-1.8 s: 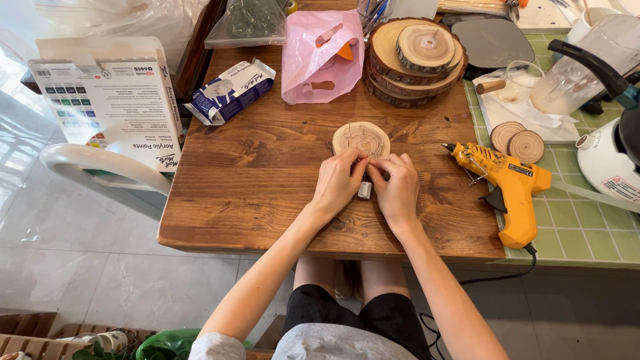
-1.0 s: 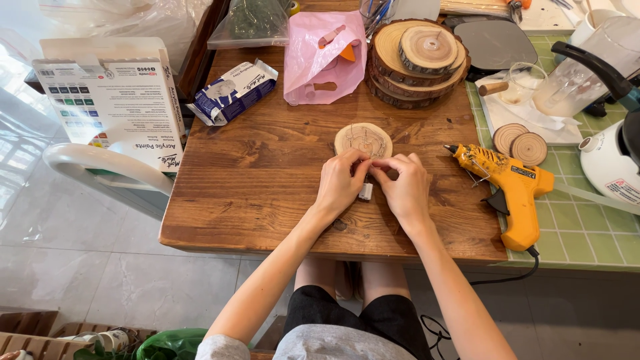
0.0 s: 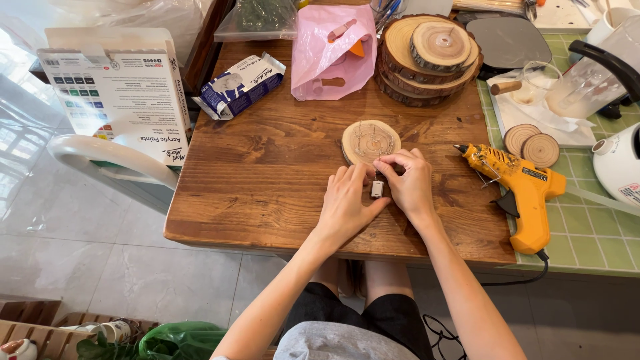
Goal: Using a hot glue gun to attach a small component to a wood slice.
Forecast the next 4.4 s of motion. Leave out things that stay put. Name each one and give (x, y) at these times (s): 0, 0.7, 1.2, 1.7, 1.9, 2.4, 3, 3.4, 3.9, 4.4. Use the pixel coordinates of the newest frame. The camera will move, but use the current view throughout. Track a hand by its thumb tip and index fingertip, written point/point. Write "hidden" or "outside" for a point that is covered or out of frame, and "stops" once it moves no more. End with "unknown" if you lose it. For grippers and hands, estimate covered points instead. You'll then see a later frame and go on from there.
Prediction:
small white battery box with thin wire: (377, 188) (355, 173) (358, 171) (358, 174) (357, 174) (358, 170) (356, 169) (358, 160) stops
left hand: (385, 200)/(371, 174) (357, 180)/(355, 167) (355, 164)/(352, 163) (359, 172)/(358, 167) (357, 183)/(357, 175) (361, 177)/(354, 175) (355, 174)/(358, 162) (351, 164)/(358, 153) (346, 163)/(353, 157) (360, 170)/(361, 161)

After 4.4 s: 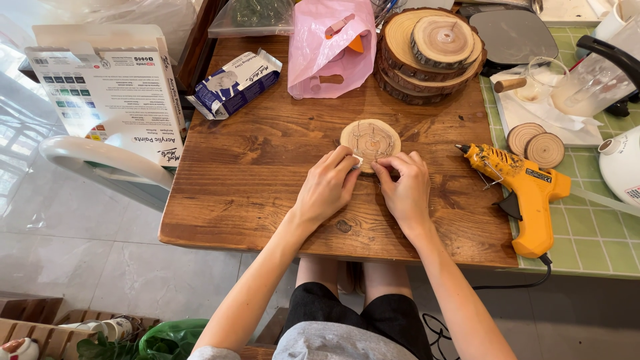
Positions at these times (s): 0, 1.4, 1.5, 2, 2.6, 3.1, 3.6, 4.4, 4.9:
small white battery box with thin wire: (357, 161) hidden hidden hidden hidden hidden (354, 173) (358, 172) (360, 172)
left hand: (357, 172)/(357, 163) (361, 169)/(356, 167) (361, 168)/(357, 166) (360, 171)/(337, 152) (366, 168)/(355, 132) (370, 165)/(347, 124) (354, 185)/(343, 165) (348, 178)/(356, 164) (349, 178)/(364, 162)

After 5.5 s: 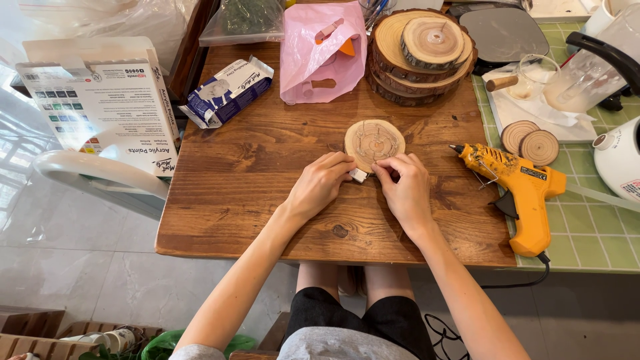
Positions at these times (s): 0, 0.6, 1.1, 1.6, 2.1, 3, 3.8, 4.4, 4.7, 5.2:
left hand: (349, 176)/(353, 164) (348, 178)/(356, 168) (350, 187)/(353, 177) (352, 188)/(367, 166) (349, 183)/(358, 158) (344, 179)/(358, 163) (365, 172)/(364, 166) (360, 158)/(370, 143) (373, 158)/(376, 149) (377, 156)/(380, 149)

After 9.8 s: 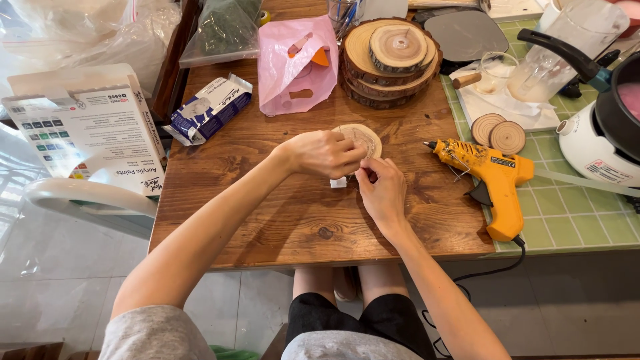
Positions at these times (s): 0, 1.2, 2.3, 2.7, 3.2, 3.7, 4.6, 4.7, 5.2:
yellow hot glue gun: (495, 172) (495, 172) (495, 172) (495, 173) (537, 166) (443, 186) (429, 179) stops
left hand: (348, 161)/(348, 158) (347, 141)/(351, 141) (354, 159)/(352, 157) (352, 159)/(352, 157) (352, 159)/(354, 157) stops
right hand: (358, 169)/(361, 166) (355, 166)/(358, 168) (484, 180)/(508, 173) (492, 206)/(526, 186) (522, 209)/(510, 187) (441, 233)/(429, 205) (429, 222)/(421, 201) stops

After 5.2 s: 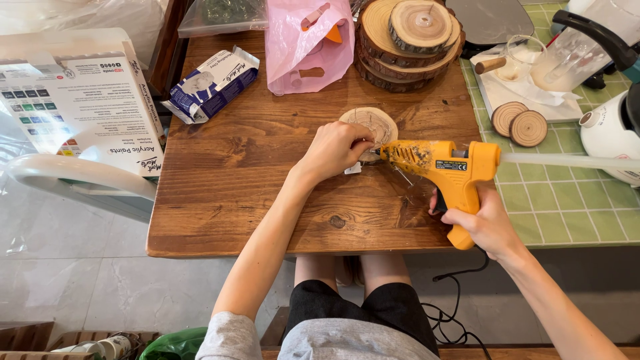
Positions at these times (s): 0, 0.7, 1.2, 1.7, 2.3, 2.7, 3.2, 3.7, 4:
yellow hot glue gun: (448, 170) (437, 179) (431, 184) (434, 183) (449, 178) (544, 151) (533, 163) (533, 158) (533, 158)
right hand: (446, 216)/(439, 193) (438, 221)/(432, 210) (435, 223)/(430, 205) (439, 222)/(433, 208) (449, 221)/(441, 202) (536, 178)/(524, 170) (535, 176)/(570, 194) (405, 123)/(400, 124) (387, 138)/(389, 133)

